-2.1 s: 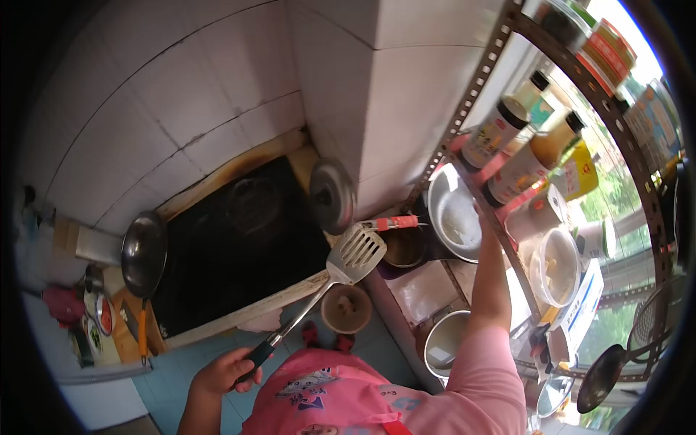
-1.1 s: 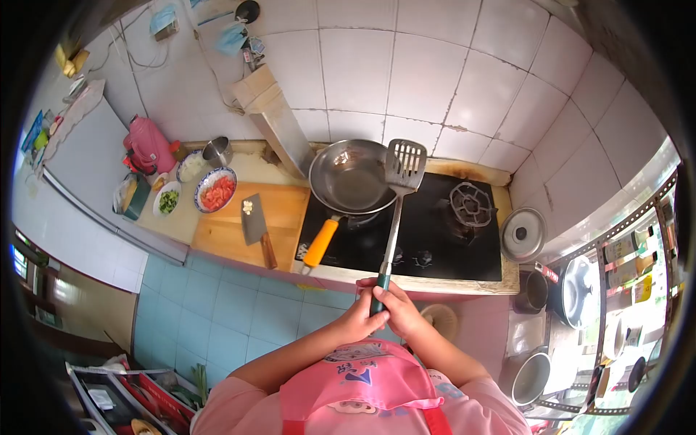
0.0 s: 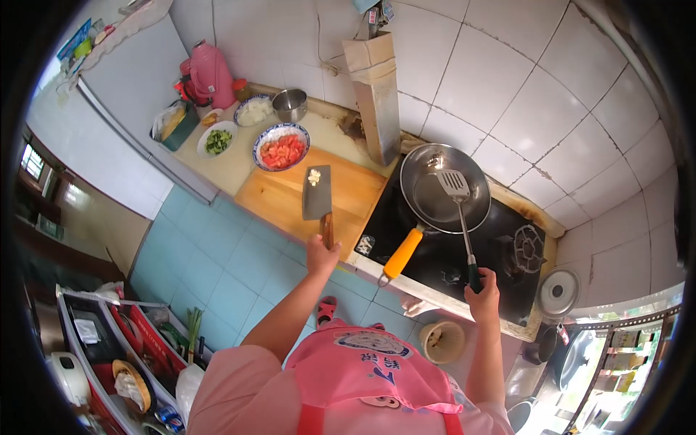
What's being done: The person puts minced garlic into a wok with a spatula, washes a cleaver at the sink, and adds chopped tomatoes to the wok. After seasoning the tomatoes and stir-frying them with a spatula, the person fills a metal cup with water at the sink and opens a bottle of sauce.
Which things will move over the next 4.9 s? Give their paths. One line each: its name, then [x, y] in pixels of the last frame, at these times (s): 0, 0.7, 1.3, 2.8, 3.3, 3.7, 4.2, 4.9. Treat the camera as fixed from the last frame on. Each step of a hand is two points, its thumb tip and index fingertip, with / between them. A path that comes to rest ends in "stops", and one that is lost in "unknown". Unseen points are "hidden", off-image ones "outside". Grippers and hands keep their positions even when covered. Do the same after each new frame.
chopped garlic pieces: [314, 177] [313, 173] [335, 171] [325, 185] [321, 182] [322, 183] [323, 183] [332, 184]
left hand: [337, 243]/[321, 236] [333, 231]/[324, 229] [317, 257]/[308, 246] [309, 250]/[302, 242] [303, 246]/[298, 236] [303, 247]/[298, 235] [304, 246]/[298, 235] [309, 246]/[304, 237]
right hand: [468, 287]/[481, 268] [463, 267]/[476, 254] [461, 264]/[472, 251] [431, 270]/[422, 273] [401, 248]/[395, 246] [406, 252]/[399, 249] [421, 260]/[401, 256] [428, 293]/[431, 291]

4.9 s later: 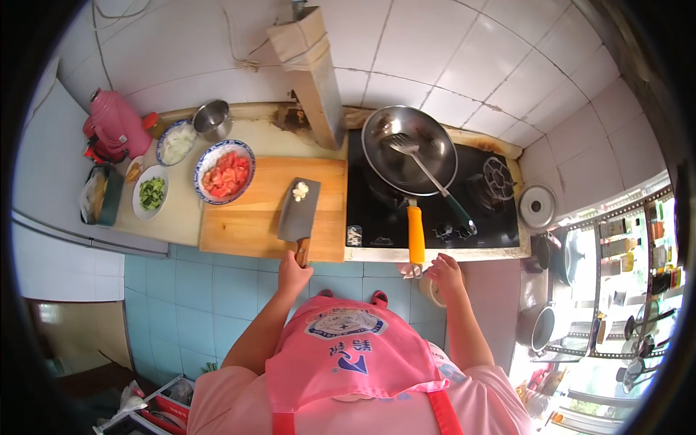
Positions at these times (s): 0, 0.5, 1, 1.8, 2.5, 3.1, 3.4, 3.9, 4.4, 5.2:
slotted metal spatula with green handle: [431, 177] [431, 177] [438, 180] [461, 188] [463, 190] [459, 187] [460, 189] [458, 189] [457, 190] [437, 185]
steel wok with orange handle: [409, 151] [409, 151] [409, 151] [412, 151] [417, 152] [419, 148] [425, 160] [419, 152] stops
left hand: [307, 266]/[296, 259] [317, 265]/[305, 256] [383, 261]/[383, 259] [423, 228]/[426, 235] [420, 240]/[410, 238] [412, 245]/[405, 242] [412, 255]/[405, 247] [411, 248]/[404, 245] [421, 244]/[414, 241] [425, 233]/[421, 236]
right hand: [439, 258]/[438, 254] [454, 244]/[461, 236] [479, 220]/[473, 218] [490, 234]/[486, 224] [498, 248]/[493, 235] [496, 246]/[491, 233] [496, 248]/[492, 234] [496, 247]/[491, 234] [495, 243]/[490, 232] [468, 223]/[465, 215]

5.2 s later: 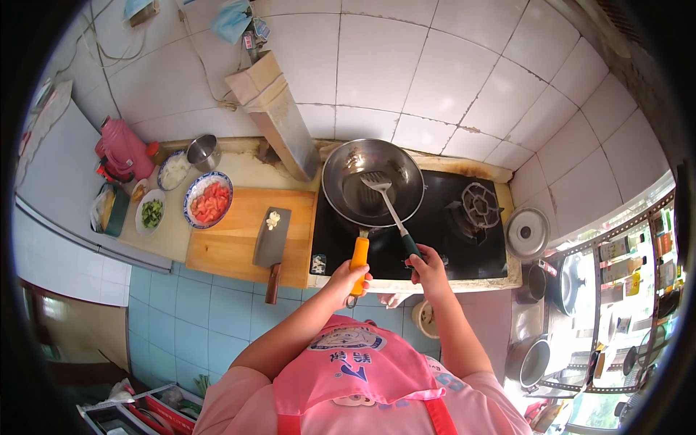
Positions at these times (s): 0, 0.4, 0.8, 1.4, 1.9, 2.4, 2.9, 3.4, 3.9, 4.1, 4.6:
cleaver with wooden handle: [273, 238] [273, 238] [271, 238] [271, 238] [271, 238] [273, 238] [267, 236] [304, 209] [324, 210] [325, 211] [312, 211]
chopped garlic pieces: [273, 220] [273, 220] [272, 220] [272, 220] [272, 220] [273, 220] [270, 217] [319, 185] [344, 189] [348, 183] [366, 192]
left hand: [365, 264]/[364, 267] [311, 263]/[315, 263] [274, 287]/[260, 280] [279, 291]/[262, 281] [279, 293]/[267, 274] [275, 291]/[270, 273] [267, 287]/[259, 281] [267, 269]/[261, 259] [294, 258]/[289, 247] [292, 259]/[287, 247] [271, 265]/[265, 254]
right hand: [413, 255]/[414, 246] [407, 255]/[409, 247] [404, 257]/[407, 249] [410, 252]/[405, 252] [412, 311]/[419, 300] [410, 305]/[423, 285] [435, 294]/[444, 280] [371, 208]/[380, 196] [341, 196]/[357, 190] [349, 188]/[363, 185] [387, 186]/[398, 188]

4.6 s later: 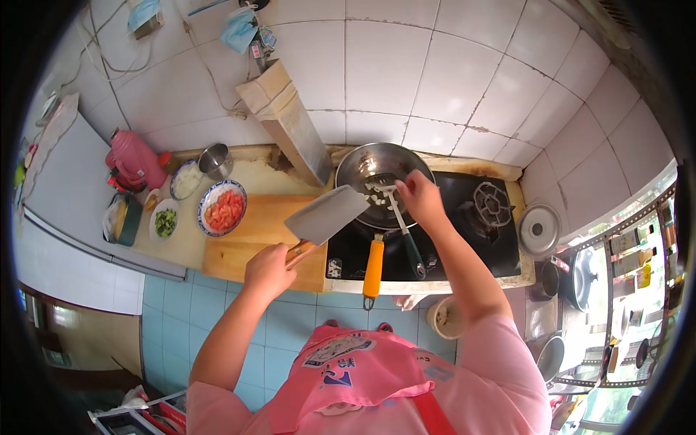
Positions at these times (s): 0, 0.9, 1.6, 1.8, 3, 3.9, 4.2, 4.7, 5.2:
slotted metal spatula with green handle: [400, 221] [400, 221] [404, 218] [405, 225] [417, 238] [408, 245] [409, 199] [426, 232] [418, 207]
cleaver with wooden handle: [326, 215] [273, 234] stops
chopped garlic pieces: [380, 196] [380, 196] [380, 196] [380, 198] [346, 209] [346, 209] [346, 209] [352, 210] [368, 194]
left hand: [288, 269]/[282, 258] [271, 277]/[259, 273] [272, 312]/[260, 302] [276, 362]/[266, 355] [242, 367]/[236, 362] [290, 306]/[288, 286] stops
right hand: [400, 188]/[411, 189] [432, 310]/[443, 298] [415, 258]/[423, 240] [430, 263]/[431, 247] [441, 277]/[442, 258] [425, 282]/[429, 264] [418, 235]/[423, 220] [444, 267]/[446, 249] [434, 240]/[438, 226]

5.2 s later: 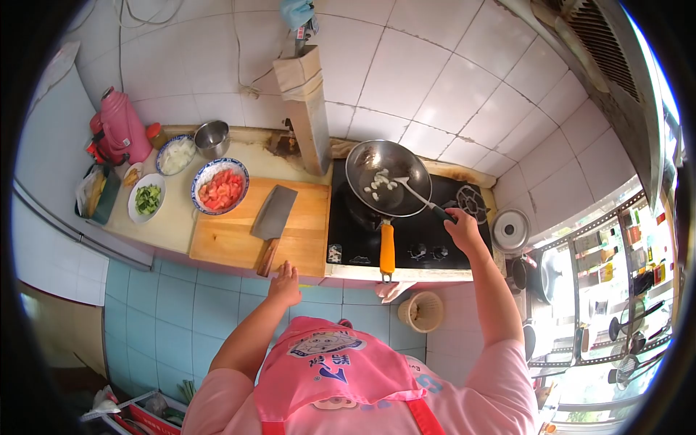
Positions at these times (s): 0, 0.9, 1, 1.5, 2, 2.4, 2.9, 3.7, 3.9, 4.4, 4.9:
slotted metal spatula with green handle: [421, 198] [400, 205] stops
cleaver with wooden handle: [274, 213] [274, 213] [274, 213] [274, 214] [244, 187] [450, 314] outside outside outside outside outside
left hand: [298, 292]/[293, 267] [296, 283]/[292, 262] [287, 273]/[279, 254] [275, 261]/[268, 260] [309, 301]/[298, 290] [443, 397]/[447, 387] outside outside outside outside outside
right hand: [448, 221]/[449, 210] [417, 240]/[423, 228] [418, 240]/[427, 226] [448, 326]/[458, 315] [458, 388]/[467, 380] outside unknown

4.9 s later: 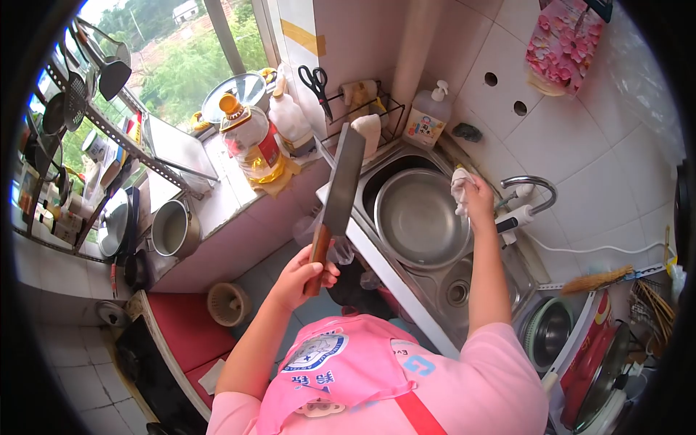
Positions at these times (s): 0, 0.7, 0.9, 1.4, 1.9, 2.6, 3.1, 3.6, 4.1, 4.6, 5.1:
cleaver with wooden handle: [343, 185] [355, 206] [357, 216] [363, 230] [324, 240] [376, 224] [359, 215] [149, 234] [78, 239] [84, 213] [98, 188]
white dishcloth: [461, 189] [363, 209] [376, 179] [380, 184] [466, 151] [541, 194] [520, 200] [520, 200] [520, 200] [520, 200] hidden
left hand: [323, 266]/[331, 246] [329, 285]/[337, 276] [325, 296]/[333, 286] [327, 302]/[335, 293] [297, 317]/[304, 306] [327, 302]/[336, 289] [324, 308]/[328, 291] [203, 309]/[168, 296] [119, 313]/[87, 293] [116, 312]/[96, 293] [121, 295]/[104, 279]
right hand: [462, 183]/[461, 175] [372, 216]/[361, 205] [388, 186]/[377, 175] [390, 187]/[379, 177] [480, 127]/[483, 123] [555, 187]/[566, 179] [524, 189]/[529, 182] [190, 319]/[190, 301] [107, 258]/[109, 263] [106, 216]/[107, 223] [100, 179]/[105, 184]

